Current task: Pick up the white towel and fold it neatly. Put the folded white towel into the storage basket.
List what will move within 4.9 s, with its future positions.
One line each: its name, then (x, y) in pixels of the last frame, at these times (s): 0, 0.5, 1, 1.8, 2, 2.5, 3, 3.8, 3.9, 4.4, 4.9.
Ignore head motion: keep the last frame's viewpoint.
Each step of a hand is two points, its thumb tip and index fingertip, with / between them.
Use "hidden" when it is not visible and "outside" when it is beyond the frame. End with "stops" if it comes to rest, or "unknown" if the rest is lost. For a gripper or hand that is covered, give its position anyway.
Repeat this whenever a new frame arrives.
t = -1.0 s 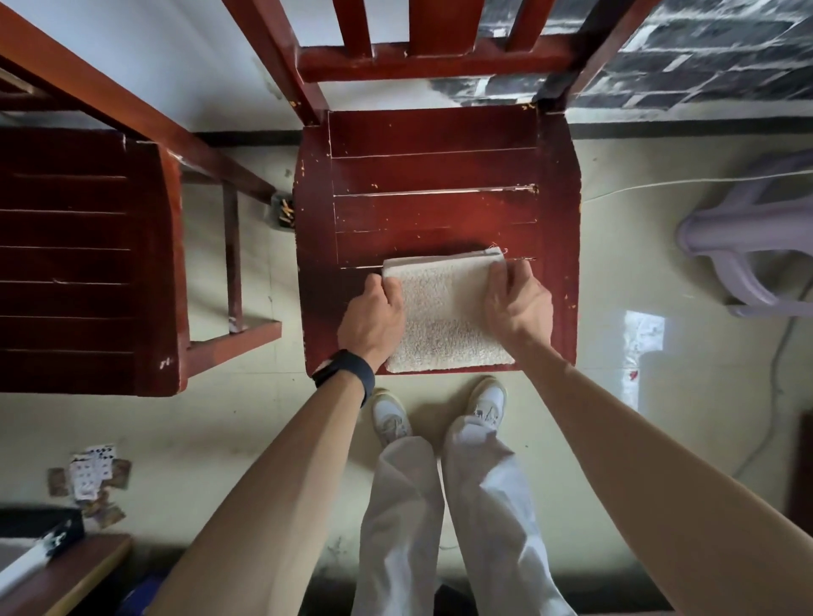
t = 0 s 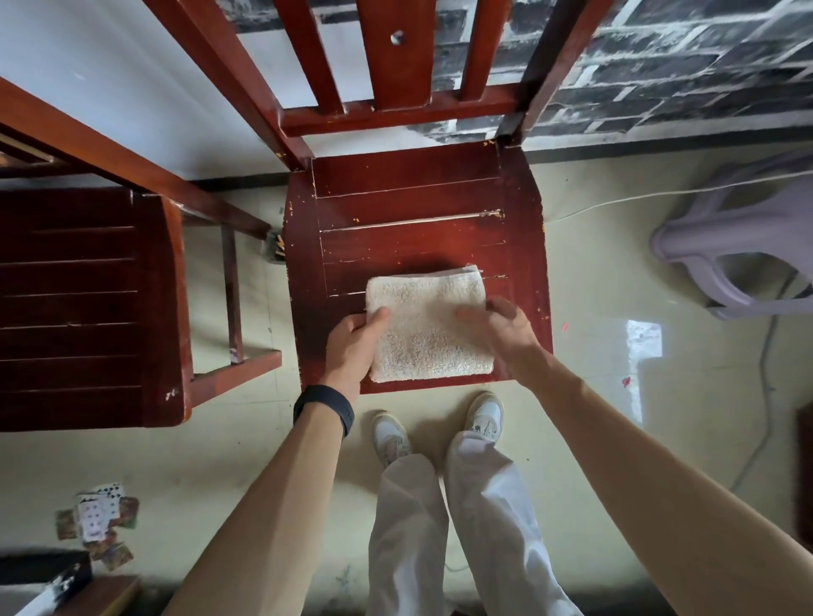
folded white towel: (428, 325) (528, 363) hidden hidden hidden hidden outside outside outside outside outside
left hand: (387, 307)/(378, 319) (450, 319)/(417, 323) unknown
right hand: (468, 313)/(466, 311) (662, 325)/(644, 320) unknown

